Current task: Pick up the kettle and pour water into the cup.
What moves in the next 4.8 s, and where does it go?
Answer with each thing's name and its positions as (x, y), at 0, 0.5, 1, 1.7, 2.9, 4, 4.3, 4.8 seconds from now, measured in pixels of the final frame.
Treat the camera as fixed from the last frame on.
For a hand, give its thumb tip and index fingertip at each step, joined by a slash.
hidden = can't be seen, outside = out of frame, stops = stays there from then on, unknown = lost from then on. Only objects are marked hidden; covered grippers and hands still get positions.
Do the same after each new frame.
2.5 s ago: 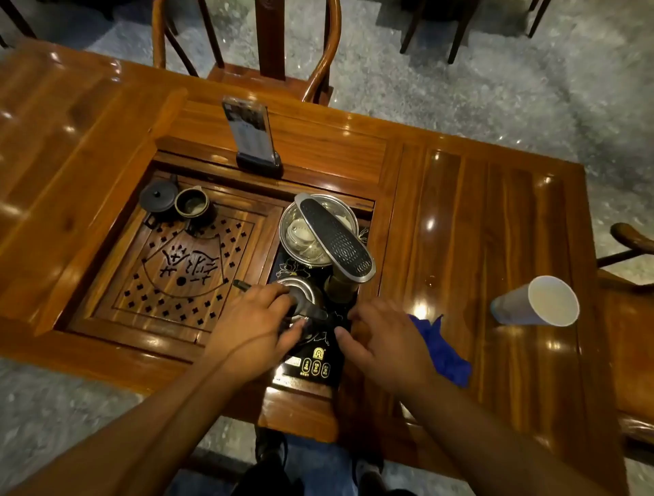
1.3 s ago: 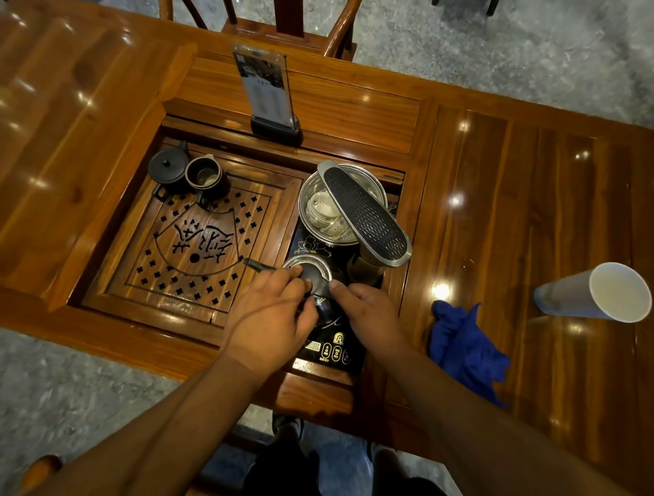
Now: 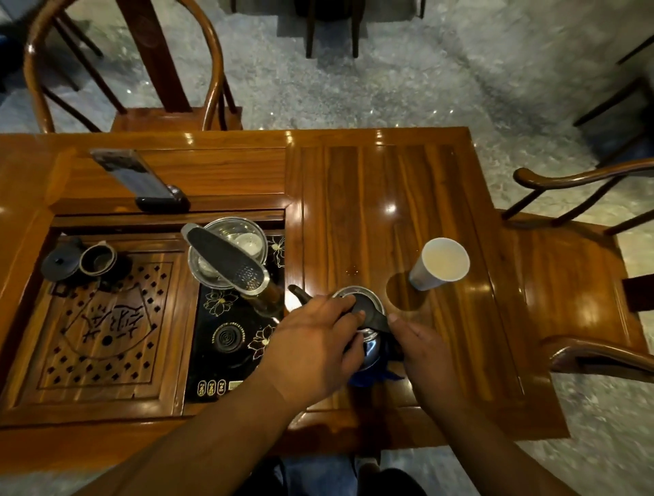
steel kettle with black handle: (358, 325) (472, 316) (545, 304) (567, 294) (564, 282) (559, 268) (555, 263) (555, 261)
left hand: (360, 333)/(358, 314) (472, 336)/(469, 304) (526, 318)/(536, 275) (539, 311)/(541, 252) (534, 309)/(524, 247) (528, 309)/(505, 241) (527, 308)/(499, 239) (527, 308)/(500, 239)
right hand: (392, 312)/(377, 330) (508, 320)/(484, 337) (594, 290)/(558, 323) (573, 254)/(598, 297) (549, 255)/(561, 252) (533, 230)/(560, 242) (519, 234)/(529, 227) (525, 243)/(521, 222)

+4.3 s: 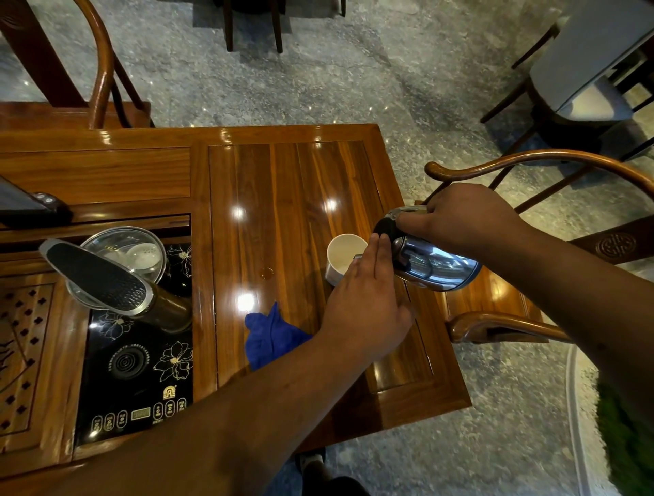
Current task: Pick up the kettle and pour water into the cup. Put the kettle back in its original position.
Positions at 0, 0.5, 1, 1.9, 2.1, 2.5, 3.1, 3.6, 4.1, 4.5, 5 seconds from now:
steel kettle with black handle: (429, 253) (429, 250) (432, 248) (430, 245) (428, 243) (426, 241) (427, 243) (420, 281) (330, 315) (255, 329) (164, 357)
left hand: (411, 297)/(383, 233) (411, 297)/(384, 233) (414, 295)/(385, 231) (414, 293)/(381, 231) (413, 292)/(380, 229) (412, 292)/(378, 228) (410, 293)/(382, 229) (401, 298)/(400, 244) (311, 332)/(314, 295) (229, 350)/(228, 318) (132, 374)/(134, 352)
right hand: (398, 228)/(410, 219) (406, 236)/(403, 216) (407, 230)/(412, 214) (393, 211)/(421, 225) (392, 211)/(423, 224) (381, 209)/(432, 219) (398, 221)/(419, 211) (433, 244)/(443, 276) (351, 295)/(349, 322) (272, 309)/(273, 335) (163, 338)/(200, 360)

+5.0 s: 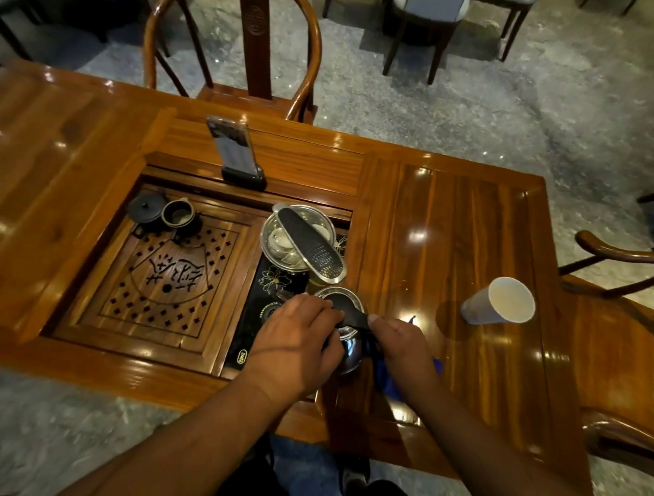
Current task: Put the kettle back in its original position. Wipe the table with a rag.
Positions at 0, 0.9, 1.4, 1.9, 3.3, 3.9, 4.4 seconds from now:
steel kettle with black handle: (338, 326) (264, 303) (266, 297) (271, 306) stops
blue rag: (393, 376) (393, 376) (393, 376) (393, 376) (426, 327) (408, 268) (409, 342)
left hand: (334, 331)/(333, 314) (255, 314)/(254, 301) (256, 315)/(255, 297) (261, 327)/(263, 306) (374, 382)/(371, 349) (372, 386)/(369, 350) (377, 379)/(373, 349)
right hand: (368, 312)/(368, 342) (284, 295)/(293, 324) (284, 291)/(287, 317) (291, 304)/(293, 327) (434, 341)/(436, 335) (401, 285)/(401, 285) (403, 348)/(398, 350)

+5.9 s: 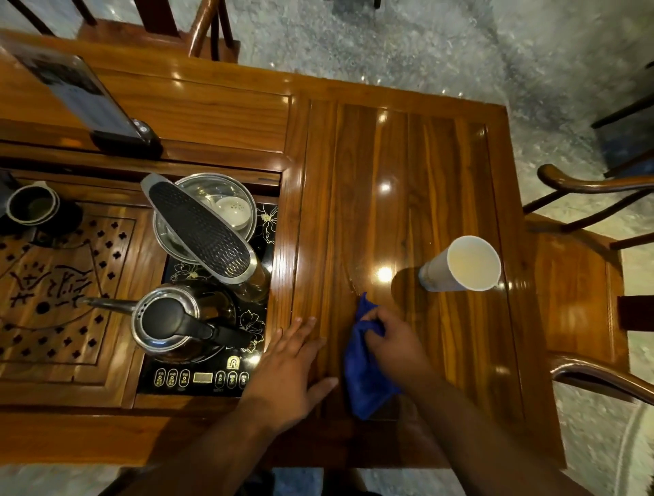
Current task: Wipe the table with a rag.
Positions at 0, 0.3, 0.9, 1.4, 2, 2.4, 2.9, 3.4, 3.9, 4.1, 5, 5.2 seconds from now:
blue rag: (366, 363) (344, 337) (348, 296) (329, 301) (332, 261) (328, 243) (358, 329) (360, 327) (377, 314) (388, 327) (381, 280) (400, 268)
left hand: (335, 374)/(325, 334) (343, 371)/(328, 338) (329, 373)/(314, 328) (327, 372)/(312, 331) (327, 372)/(313, 330) (327, 373)/(313, 329) (330, 372)/(317, 328) (338, 348)/(329, 309) (351, 272)/(352, 280) (373, 251)/(369, 272) (350, 267)/(348, 261) (397, 243)/(395, 230)
right hand: (367, 331)/(361, 325) (357, 302)/(355, 296) (359, 308)/(360, 298) (345, 316)/(347, 305) (348, 271)/(352, 247) (345, 259)/(339, 251) (371, 331)/(363, 323) (374, 297)/(357, 289) (386, 302)/(375, 300) (381, 307)/(372, 309) (398, 312)/(401, 305) (407, 278)/(394, 268)

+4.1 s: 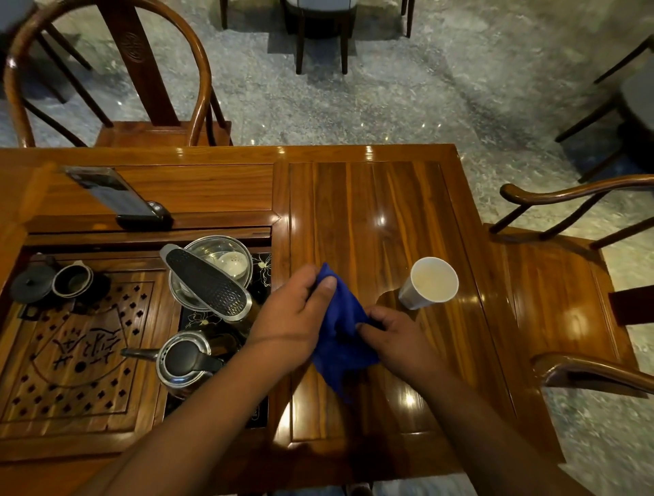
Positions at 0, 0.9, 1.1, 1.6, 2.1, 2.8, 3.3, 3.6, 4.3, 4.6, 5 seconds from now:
blue rag: (342, 332) (331, 298) (336, 287) (326, 274) (299, 282) (305, 284) (319, 262) (334, 261) (342, 306) (333, 318) (331, 321)
left hand: (331, 280)/(331, 295) (315, 293)/(312, 290) (332, 272)/(332, 263) (319, 218)/(341, 208) (247, 277)/(259, 248) (197, 256)/(220, 249) (219, 254)/(228, 241) (257, 229)/(236, 244) (318, 297)/(315, 277) (325, 301)/(320, 300) (319, 334)/(319, 308)
right hand: (353, 324)/(348, 327) (369, 327)/(371, 321) (368, 298)/(361, 292) (309, 301)/(294, 295) (358, 294)/(347, 262) (398, 276)/(386, 269) (416, 244)/(417, 256) (403, 224)/(392, 236) (351, 291)/(340, 275) (349, 292)/(341, 291) (344, 324)/(342, 297)

